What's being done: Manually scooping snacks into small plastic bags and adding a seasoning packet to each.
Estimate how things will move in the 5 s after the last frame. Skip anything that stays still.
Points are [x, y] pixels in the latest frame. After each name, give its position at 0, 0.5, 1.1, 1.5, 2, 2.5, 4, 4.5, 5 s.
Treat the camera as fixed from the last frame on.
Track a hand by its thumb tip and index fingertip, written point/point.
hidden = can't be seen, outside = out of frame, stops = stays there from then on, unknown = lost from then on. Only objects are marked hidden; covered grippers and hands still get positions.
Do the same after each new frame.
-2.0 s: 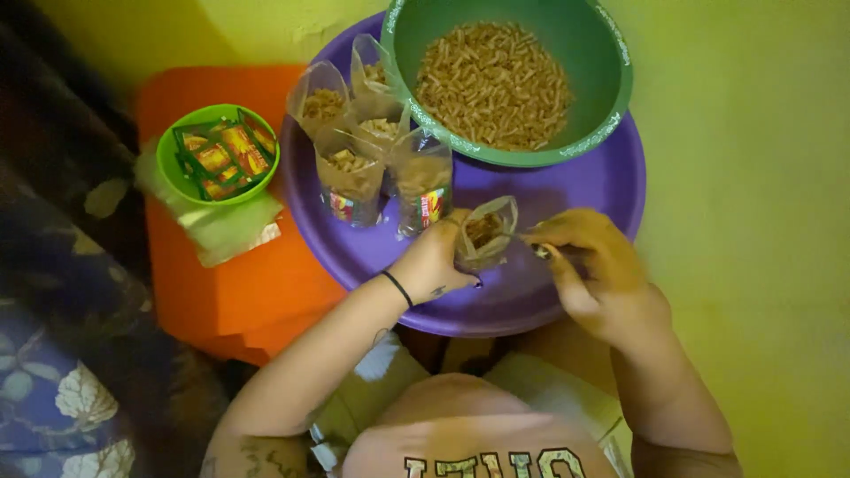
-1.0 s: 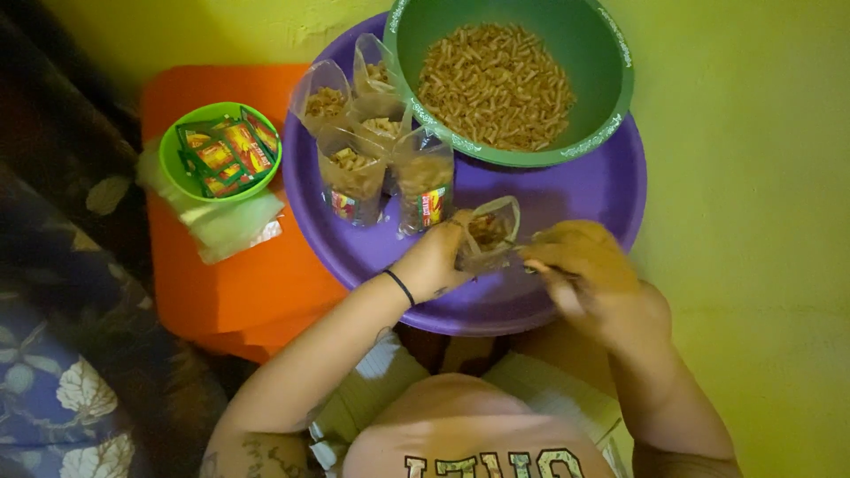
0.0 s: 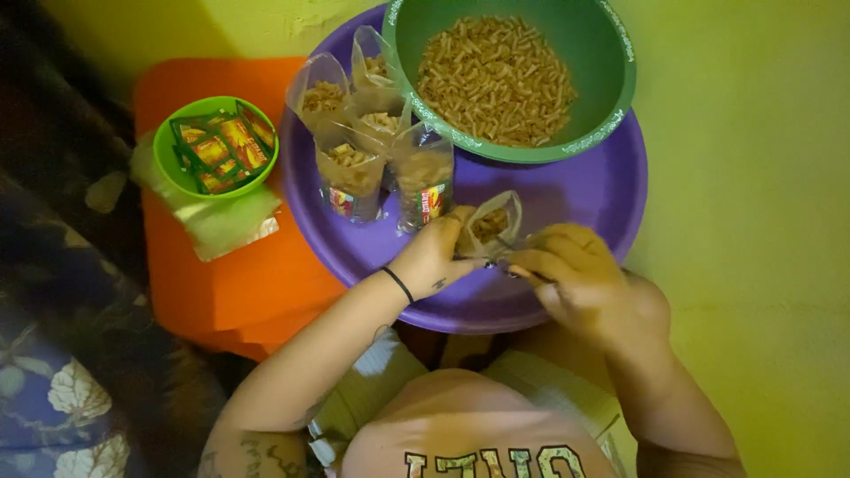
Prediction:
metal spoon: [513, 247] [514, 246] [520, 242] [551, 93] [523, 115] [578, 111] [518, 248] [526, 237] [516, 249]
left hand: [481, 266]/[479, 216] [484, 264]/[477, 211] [481, 265]/[476, 205] [478, 284]/[478, 204] [489, 273]/[475, 203] [482, 269]/[477, 208] [481, 257]/[470, 212] [483, 267]/[473, 241] [488, 277]/[476, 219]
right hand: [516, 262]/[513, 254] [521, 265]/[515, 254] [548, 264]/[537, 251] [601, 91]/[596, 78] [563, 96]/[554, 98] [638, 85]/[637, 80] [536, 279]/[526, 263] [553, 263]/[540, 244] [535, 264]/[530, 255]

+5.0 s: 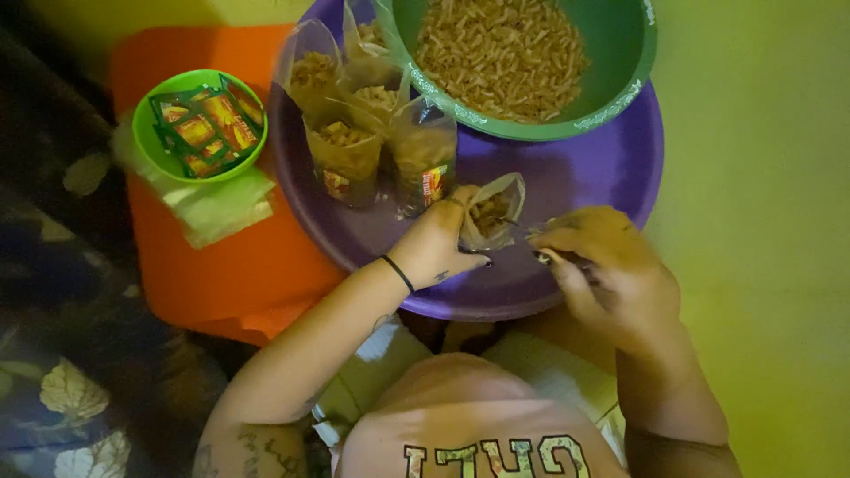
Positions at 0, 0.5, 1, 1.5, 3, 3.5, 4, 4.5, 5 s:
metal spoon: [529, 234] [545, 228] [521, 232] [546, 231] [529, 232] [530, 236] [521, 238] [540, 226] [527, 234]
left hand: [495, 260]/[484, 199] [484, 250]/[480, 198] [488, 254]/[477, 203] [481, 244]/[479, 197] [475, 237]/[480, 198] [489, 254]/[484, 191] [493, 247]/[487, 221] [488, 249]/[482, 187] [490, 244]/[484, 203]
right hand: [549, 250]/[544, 239] [577, 268]/[566, 244] [549, 266]/[540, 249] [578, 259]/[562, 237] [548, 261]/[537, 248] [556, 259]/[541, 244] [545, 259]/[535, 244] [566, 256]/[552, 232] [548, 263]/[540, 245]

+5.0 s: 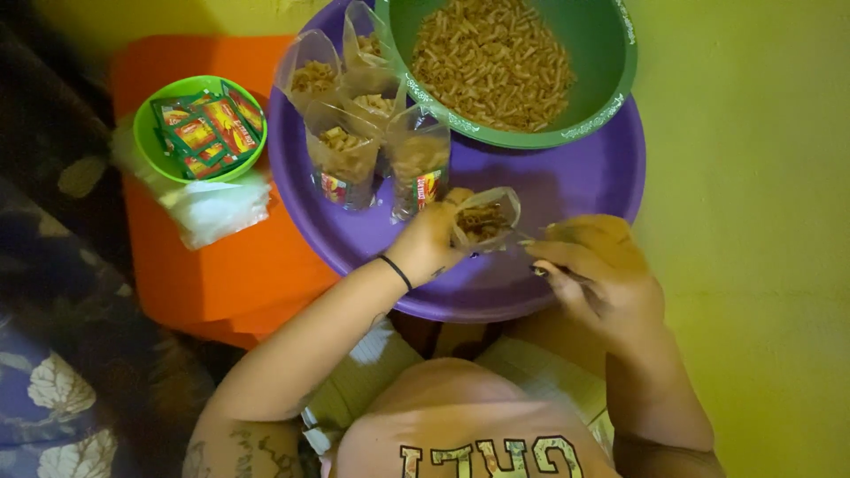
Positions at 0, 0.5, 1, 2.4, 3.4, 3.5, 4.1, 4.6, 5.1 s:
metal spoon: [521, 236] [590, 158] [535, 113] [555, 105] [520, 236] [517, 231] [518, 239] [530, 242] [514, 234]
left hand: [484, 248]/[478, 209] [479, 255]/[474, 197] [487, 263]/[477, 193] [488, 264]/[479, 198] [488, 271]/[484, 196] [482, 277]/[475, 196] [496, 261]/[477, 226] [485, 271]/[477, 200] [480, 267]/[482, 201]
right hand: [540, 264]/[533, 247] [677, 161]/[669, 158] [569, 113]/[562, 109] [613, 76]/[600, 86] [542, 253]/[541, 244] [540, 257]/[536, 248] [537, 251]/[538, 248] [544, 255]/[542, 250] [536, 258]/[531, 249]

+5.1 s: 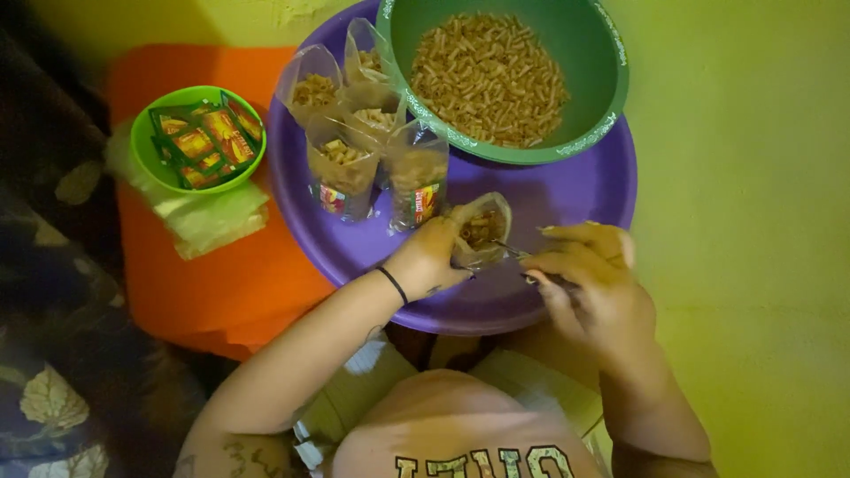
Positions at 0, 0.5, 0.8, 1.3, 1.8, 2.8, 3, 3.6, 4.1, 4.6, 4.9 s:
metal spoon: [513, 250] [532, 253] [531, 245] [517, 262] [540, 251] [532, 245] [512, 251] [609, 116] [544, 129] [555, 120] [582, 137]
left hand: [477, 282]/[479, 216] [486, 269]/[474, 227] [488, 265]/[476, 224] [492, 278]/[478, 219] [482, 247]/[489, 225] [485, 252]/[488, 213] [470, 254]/[487, 214] [473, 270]/[472, 212] stops
right hand: [534, 273]/[529, 264] [540, 270]/[537, 263] [550, 272]/[540, 261] [531, 269]/[528, 264] [560, 271]/[551, 260] [551, 268]/[547, 259] [523, 269]/[524, 266] [691, 120]/[700, 113] [584, 114]/[575, 121] [611, 93]/[597, 104] [652, 112]/[648, 116]

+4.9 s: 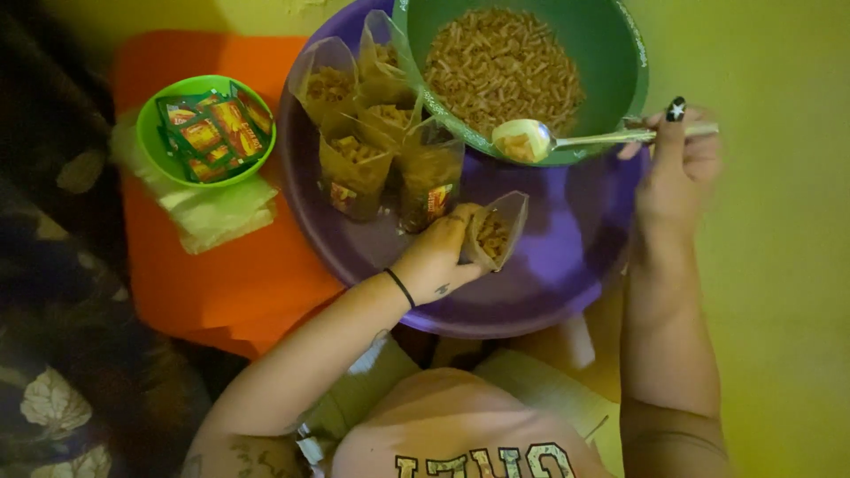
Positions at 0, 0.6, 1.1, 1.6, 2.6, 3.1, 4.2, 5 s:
metal spoon: [598, 138] [582, 186] [548, 243] [518, 254] [531, 243] [530, 248] [554, 249] [562, 98]
left hand: [484, 267]/[483, 216] [481, 262]/[482, 216] [484, 260]/[476, 231] [495, 260]/[484, 235] [488, 257]/[486, 219] [487, 261]/[487, 219] [474, 266]/[485, 220] [481, 262]/[484, 211]
right hand: [671, 116]/[667, 119] [670, 208]/[649, 199] [563, 257]/[562, 252] [532, 261]/[536, 255] [539, 248]/[545, 249] [546, 265]/[539, 260] [575, 256]/[572, 253] [597, 107]/[591, 96]

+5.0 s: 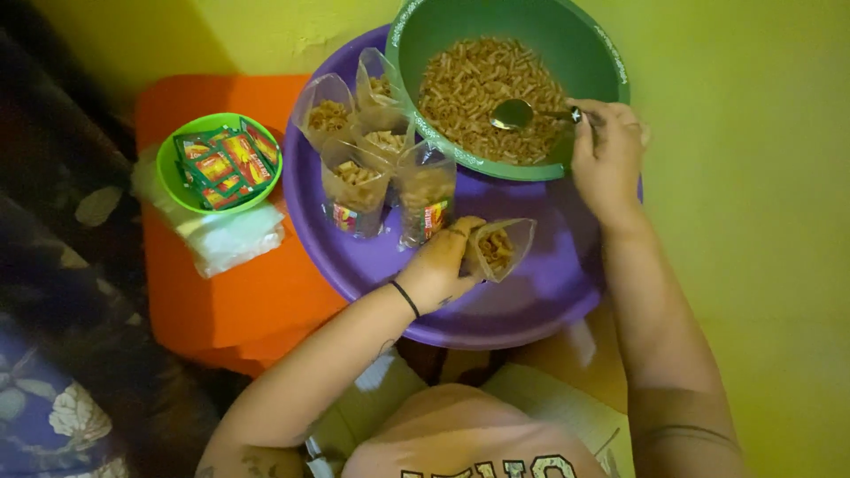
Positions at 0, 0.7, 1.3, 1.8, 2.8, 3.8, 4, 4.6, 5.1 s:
metal spoon: [547, 114] [550, 141] [588, 178] [580, 235] [529, 258] [515, 273] [537, 260] [543, 254] [516, 262]
left hand: [480, 273]/[480, 224] [484, 277]/[482, 222] [486, 274]/[482, 229] [485, 283]/[480, 219] [482, 282]/[480, 239] [477, 280]/[482, 236] [478, 276]/[469, 287] [479, 287]/[481, 234] [469, 280]/[483, 231]
right hand: [581, 121]/[574, 112] [597, 120]/[587, 122] [654, 166]/[656, 162] [642, 259]/[636, 246] [551, 276]/[535, 273] [530, 303]/[519, 291] [548, 288]/[549, 283] [564, 277]/[555, 271] [545, 289]/[528, 276]

